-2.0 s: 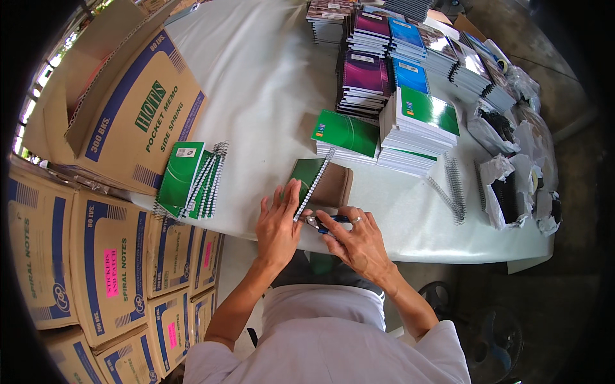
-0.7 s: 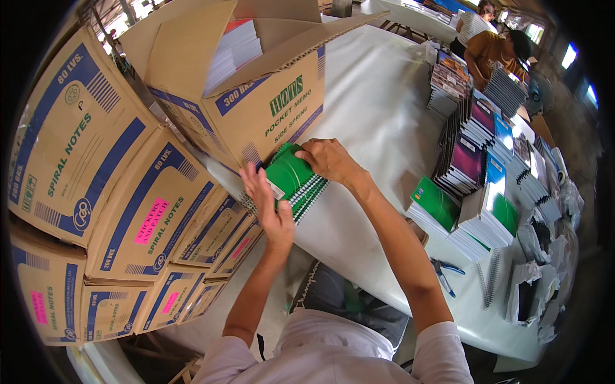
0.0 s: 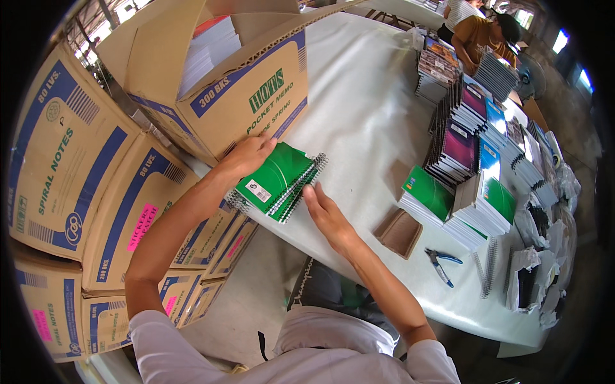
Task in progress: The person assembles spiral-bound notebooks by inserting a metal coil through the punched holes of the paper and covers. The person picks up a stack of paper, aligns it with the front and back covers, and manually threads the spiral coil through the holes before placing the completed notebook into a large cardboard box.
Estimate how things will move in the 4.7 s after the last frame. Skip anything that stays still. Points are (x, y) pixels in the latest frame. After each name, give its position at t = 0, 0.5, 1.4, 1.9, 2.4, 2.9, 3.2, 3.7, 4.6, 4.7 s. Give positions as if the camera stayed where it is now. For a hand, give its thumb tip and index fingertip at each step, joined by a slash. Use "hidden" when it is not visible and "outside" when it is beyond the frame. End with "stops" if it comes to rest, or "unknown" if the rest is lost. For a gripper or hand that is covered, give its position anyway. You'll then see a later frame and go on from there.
left hand: (275, 142)/(267, 137) (271, 148)/(276, 157) (391, 252)/(400, 236) (370, 240)/(382, 228) (393, 199)/(398, 179) (398, 197)/(401, 175) (401, 194)/(406, 174) (403, 189)/(408, 173) (406, 187)/(406, 164) (406, 187)/(408, 164)
right hand: (301, 187)/(313, 187) (284, 167)/(321, 158) (416, 201)/(408, 188) (423, 195)/(413, 182) (421, 193)/(412, 179) (420, 192)/(411, 178) (421, 193)/(413, 179) (421, 195)/(413, 179) (422, 187)/(418, 175) (423, 185)/(420, 174)

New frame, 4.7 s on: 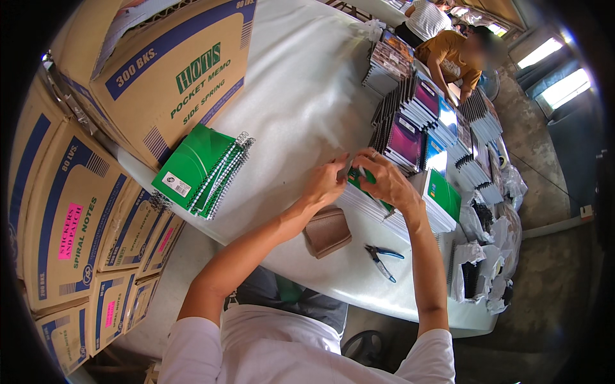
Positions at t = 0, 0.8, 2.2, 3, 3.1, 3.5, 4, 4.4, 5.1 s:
brown rectangular pad: (327, 231) (311, 209) (300, 189) (300, 189) (300, 189) (300, 189) (371, 216) (352, 261) (346, 251)
green pocket notebook: (371, 187) (387, 169) (373, 267) (373, 264) (367, 264) (332, 269) (340, 278) (334, 265) (337, 265)
metal spiral coil: hidden hidden (432, 245) (386, 268) (385, 276) (355, 293) (359, 293) (363, 285) (356, 279)
left hand: (342, 178)/(345, 154) (301, 224)/(313, 205) (347, 263)/(364, 239) (353, 266)/(374, 244) (353, 268)/(373, 249) (331, 284)/(348, 266) (321, 281)/(347, 251) (323, 270)/(332, 242) (321, 266)/(344, 222)
right hand: (362, 177)/(360, 165) (360, 186)/(368, 178) (420, 254)/(422, 246) (369, 269)/(373, 258) (367, 272)/(371, 261) (347, 221)/(329, 205) (369, 236)/(361, 210) (363, 272)/(349, 251) (359, 268)/(341, 248)

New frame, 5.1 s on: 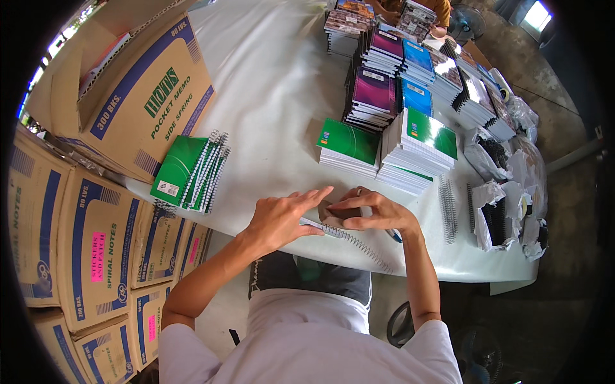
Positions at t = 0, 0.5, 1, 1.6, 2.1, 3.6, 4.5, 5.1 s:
brown rectangular pad: (336, 213) (326, 206) (313, 207) (331, 195) (325, 200) (354, 192) stops
green pocket notebook: (307, 224) (315, 220) (315, 222) (319, 217) (320, 214) (274, 208) (269, 217) (304, 189)
metal spiral coil: (356, 242) (345, 224) (335, 225) (330, 214) (324, 212) (294, 196) (307, 202) (312, 189)
left hand: (320, 235)/(330, 186) (310, 227)/(304, 169) (311, 223)/(291, 163) (307, 219)/(300, 176) (307, 218)/(308, 187) (266, 213)/(276, 198) (275, 221)/(280, 203) (307, 214)/(306, 183)
right hand: (352, 228)/(336, 213) (356, 215)/(328, 204) (331, 211)/(314, 199) (336, 200)/(329, 192) (332, 204)/(328, 190) (278, 206)/(267, 201) (281, 211)/(269, 203) (372, 234)/(377, 210)

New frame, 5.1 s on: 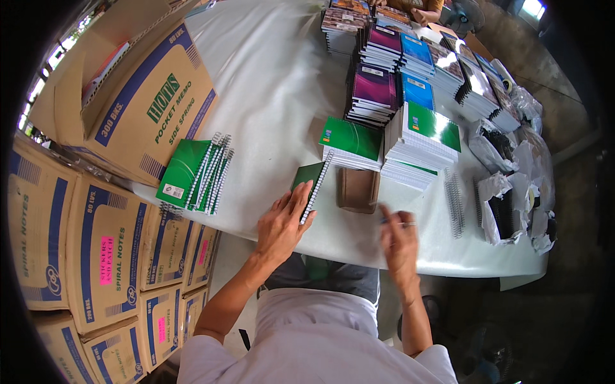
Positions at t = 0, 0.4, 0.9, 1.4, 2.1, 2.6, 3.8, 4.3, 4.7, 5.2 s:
blue-handled pliers: (396, 224) (329, 225) (411, 203) (422, 214) stops
green pocket notebook: (308, 187) (312, 186) (188, 148) (193, 179) (184, 168) stops
metal spiral coil: (316, 187) (321, 188) (203, 151) (206, 180) (210, 173) (171, 161) hidden hidden hidden hidden
left hand: (312, 213)/(310, 181) (308, 213)/(314, 180) (199, 186)/(196, 147) (188, 197)/(185, 152) (192, 221)/(186, 198) (200, 227)/(202, 195) (290, 222)/(311, 211) (305, 189)/(318, 172) (311, 181)/(322, 163) (328, 155)/(328, 139)
right hand: (378, 230)/(382, 206) (329, 243)/(322, 218) (414, 215)/(414, 197) (241, 184)/(239, 133) (233, 152)/(222, 145) (236, 138)/(223, 136) (344, 156)/(334, 145) (344, 154)/(333, 143) (344, 149)/(333, 141) (356, 144)/(337, 120)

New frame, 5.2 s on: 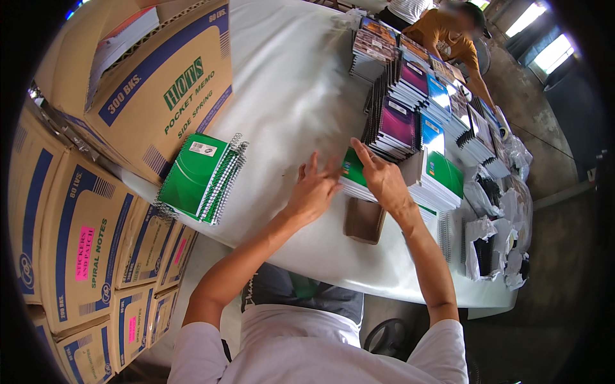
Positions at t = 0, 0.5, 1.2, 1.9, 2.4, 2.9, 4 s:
brown rectangular pad: (364, 220) (364, 220) (364, 220) (364, 220) (364, 220) (364, 220) (363, 257)
green pocket notebook: (360, 170) (343, 217) (339, 249) (344, 247) (343, 245) (333, 258) (326, 257)
metal spiral coil: hidden hidden hidden (381, 246) (373, 249) (366, 270) (370, 267)
left hand: (339, 181)/(341, 165) (320, 221)/(333, 193) (340, 255)/(356, 228) (344, 252)/(359, 229) (345, 251)/(358, 226) (338, 272)/(356, 249) (334, 266)/(350, 212)
right hand: (368, 174)/(355, 149) (355, 231)/(379, 203) (392, 245)/(396, 234) (377, 254)/(381, 241) (361, 255)/(363, 244) (366, 259)/(366, 245) (383, 272)/(355, 250)

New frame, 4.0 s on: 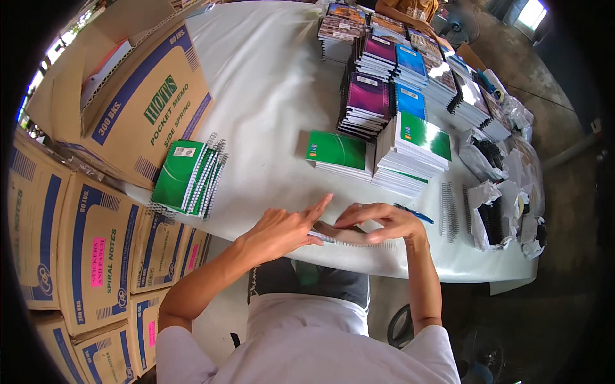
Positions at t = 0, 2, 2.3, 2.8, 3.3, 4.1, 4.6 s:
blue-handled pliers: (413, 213) (413, 213) (413, 213) (334, 235) (356, 225) (389, 221) (403, 218)
brown rectangular pad: (341, 231) (346, 192) (342, 204) stops
green pocket notebook: (303, 234) (303, 223) (305, 201) (317, 194) (281, 175) (180, 174) (180, 174)
metal spiral coil: (356, 243) (308, 213) (308, 210) (319, 199) (288, 181) (197, 177) (197, 177)
left hand: (321, 246)/(328, 190) (290, 220)/(294, 197) (296, 221)/(306, 189) (302, 223)/(310, 188) (274, 207)/(272, 166) (264, 217)/(271, 187) (274, 217)/(284, 196)
right hand: (366, 245)/(339, 227) (344, 208)/(345, 189) (385, 228)/(396, 199) (325, 251)/(325, 228) (356, 231)/(349, 215) (332, 168)/(318, 154) (337, 164)/(323, 156)

